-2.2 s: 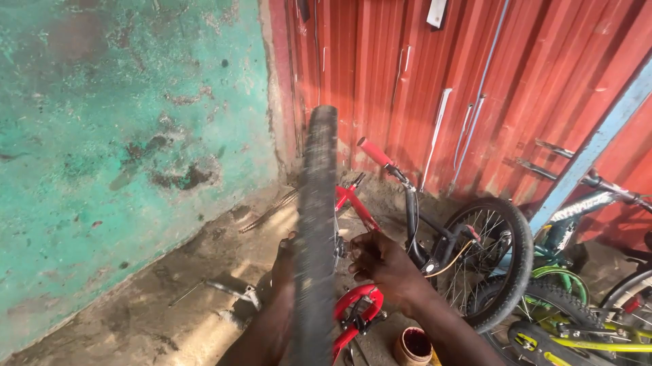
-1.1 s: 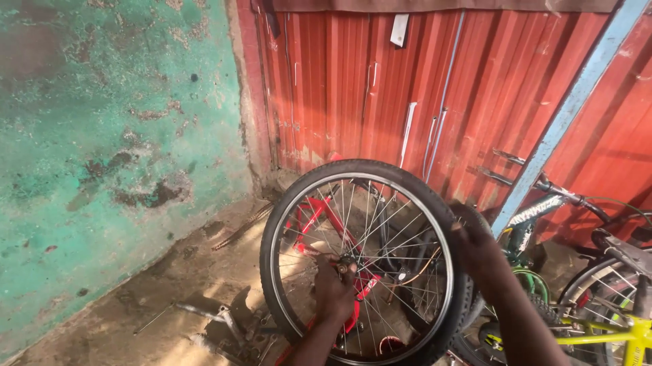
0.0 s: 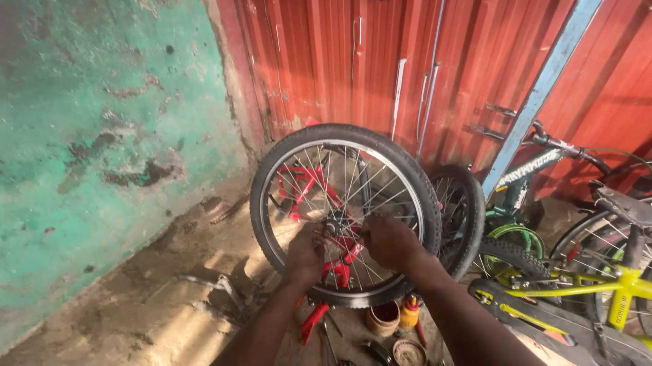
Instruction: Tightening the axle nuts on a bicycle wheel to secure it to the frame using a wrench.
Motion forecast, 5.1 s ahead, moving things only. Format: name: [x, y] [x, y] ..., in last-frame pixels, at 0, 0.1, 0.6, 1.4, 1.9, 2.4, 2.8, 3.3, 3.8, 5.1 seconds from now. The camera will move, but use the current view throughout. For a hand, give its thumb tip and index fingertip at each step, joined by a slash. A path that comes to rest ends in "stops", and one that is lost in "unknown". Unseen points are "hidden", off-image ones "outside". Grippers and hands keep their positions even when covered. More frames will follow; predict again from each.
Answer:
bicycle wheel with black tire and silver rim: [344, 217] [343, 210] [345, 214] [354, 218] [345, 208] [350, 217] [364, 209] [356, 202] [356, 202] [361, 204]
left hand: [323, 243]/[325, 231] [326, 242]/[327, 228] [323, 230]/[332, 240] [299, 279]/[299, 286] [346, 246]/[336, 229] [392, 247]/[364, 235] [390, 244]/[376, 225] [370, 238]/[364, 226] [370, 232]/[360, 217] [358, 229]/[367, 216]
right hand: [363, 232]/[368, 230] [358, 236]/[361, 230] [347, 237]/[341, 228] [356, 230]/[368, 230] [345, 225]/[346, 248] [367, 212]/[371, 225] [376, 206]/[382, 221] [375, 213]/[375, 233] [375, 216]/[382, 236] [372, 229]/[383, 238]

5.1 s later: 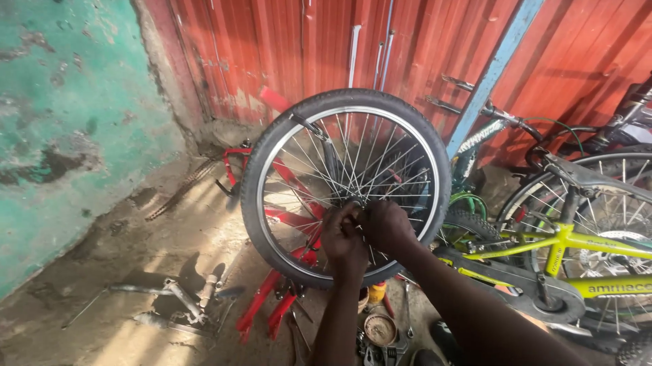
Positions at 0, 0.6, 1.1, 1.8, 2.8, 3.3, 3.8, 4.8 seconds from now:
left hand: [348, 218]/[358, 204] [355, 216]/[362, 204] [356, 235]/[354, 219] [357, 233]/[352, 210] [358, 225]/[361, 208] [355, 220]/[339, 214] [346, 214]/[347, 214] [346, 214]/[347, 216]
right hand: [359, 216]/[369, 224] [369, 211]/[363, 211] [370, 209]/[363, 214] [361, 218]/[374, 226] [359, 205]/[370, 221] [365, 198]/[372, 211] [368, 197]/[382, 212] [374, 207]/[378, 198]

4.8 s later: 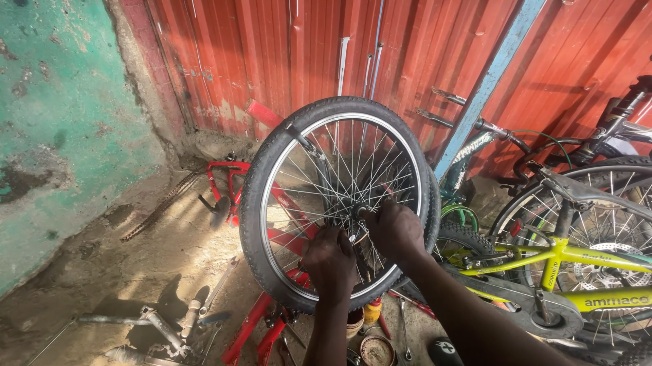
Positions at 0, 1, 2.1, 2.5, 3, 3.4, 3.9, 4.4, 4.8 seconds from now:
second silver combination wrench: hidden hidden hidden hidden hidden hidden hidden [296, 354] [287, 338]
left hand: [340, 235]/[342, 236] [338, 235]/[340, 234] [339, 234]/[340, 233] [339, 235]/[342, 233] [338, 239]/[336, 231] [335, 253]/[338, 243] [323, 365]/outside outside outside
right hand: [370, 226]/[373, 216] [363, 219]/[377, 219] [365, 228]/[375, 214] [360, 220]/[370, 218] [375, 240]/[374, 238] [367, 257]/[364, 256] outside outside [291, 364]/[291, 358]

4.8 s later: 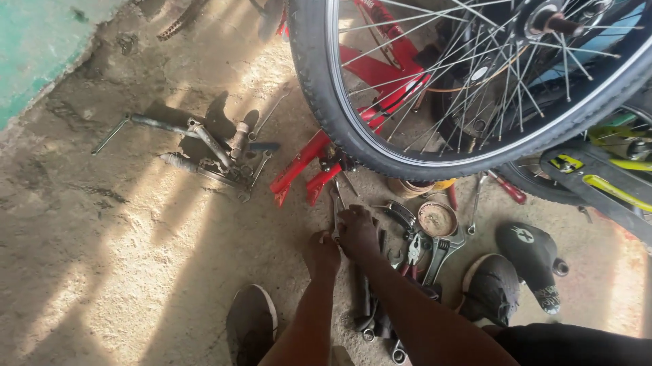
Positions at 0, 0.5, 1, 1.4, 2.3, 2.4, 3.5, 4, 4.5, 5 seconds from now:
silver combination wrench: [334, 216] [322, 215] [313, 232] [316, 231] [313, 232] [310, 231] [311, 223] [314, 222] [317, 225] [310, 230]
second silver combination wrench: [339, 198] [339, 215] [339, 231] [339, 231] [334, 228] [328, 229] [328, 224] [328, 219] [343, 222] [427, 231]
left hand: [323, 233]/[324, 230] [325, 230]/[334, 229] [321, 244]/[322, 251] [322, 246]/[324, 251] [315, 250]/[320, 255] [313, 251]/[321, 255] [310, 239]/[319, 243] [313, 237]/[326, 242] [315, 237]/[321, 245] [318, 252]/[315, 256]
right hand: [341, 226]/[341, 218] [331, 229]/[326, 229] [350, 248]/[381, 239] [366, 258]/[385, 253] [345, 280]/[341, 258] [332, 278]/[329, 259] [329, 249]/[324, 246] [328, 239]/[333, 236] [350, 235]/[346, 234] [416, 243]/[404, 245]

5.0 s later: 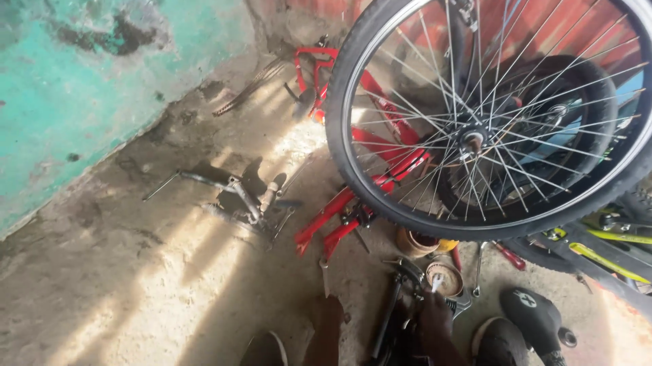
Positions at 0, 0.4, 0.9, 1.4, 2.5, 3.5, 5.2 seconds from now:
second silver combination wrench: [436, 285] [457, 302] [418, 312] [394, 312] hidden [392, 329] [392, 329]
left hand: [332, 304]/[328, 309] [330, 309]/[327, 311] [327, 293]/[328, 298] [329, 289]/[331, 294] [338, 276]/[349, 287] [359, 292]/[366, 294] [352, 316]/[350, 310]
right hand: [426, 294]/[415, 296] [441, 304]/[438, 306] [413, 321]/[414, 329] [387, 326]/[390, 329] [367, 289]/[361, 287] [425, 337]/[445, 336] unknown

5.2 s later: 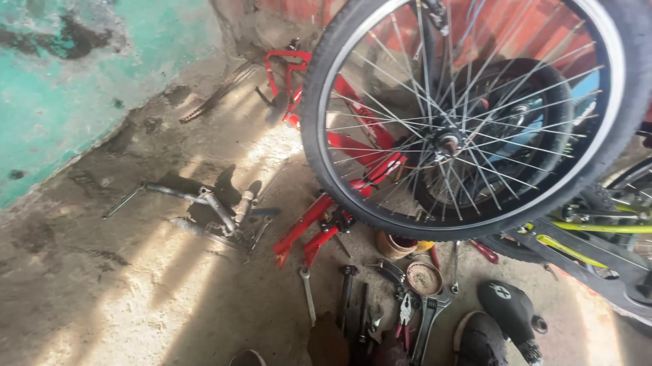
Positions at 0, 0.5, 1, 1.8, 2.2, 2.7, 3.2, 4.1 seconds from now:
second silver combination wrench: [376, 342] [376, 342] [366, 323] [350, 289] stops
double open-ended wrench: hidden hidden hidden [405, 302] [351, 322] [345, 326] [345, 326] [338, 329]
shallow round tin lid: [424, 279] [424, 279] [424, 279] [424, 279] [424, 279] [426, 282] [442, 293] [441, 288]
left hand: [334, 331]/[332, 324] [335, 331]/[325, 319] [362, 335]/[352, 352] [359, 312]/[347, 309] [340, 304]/[351, 310] [338, 307]/[350, 316] [339, 308]/[349, 316] [337, 312]/[338, 310]

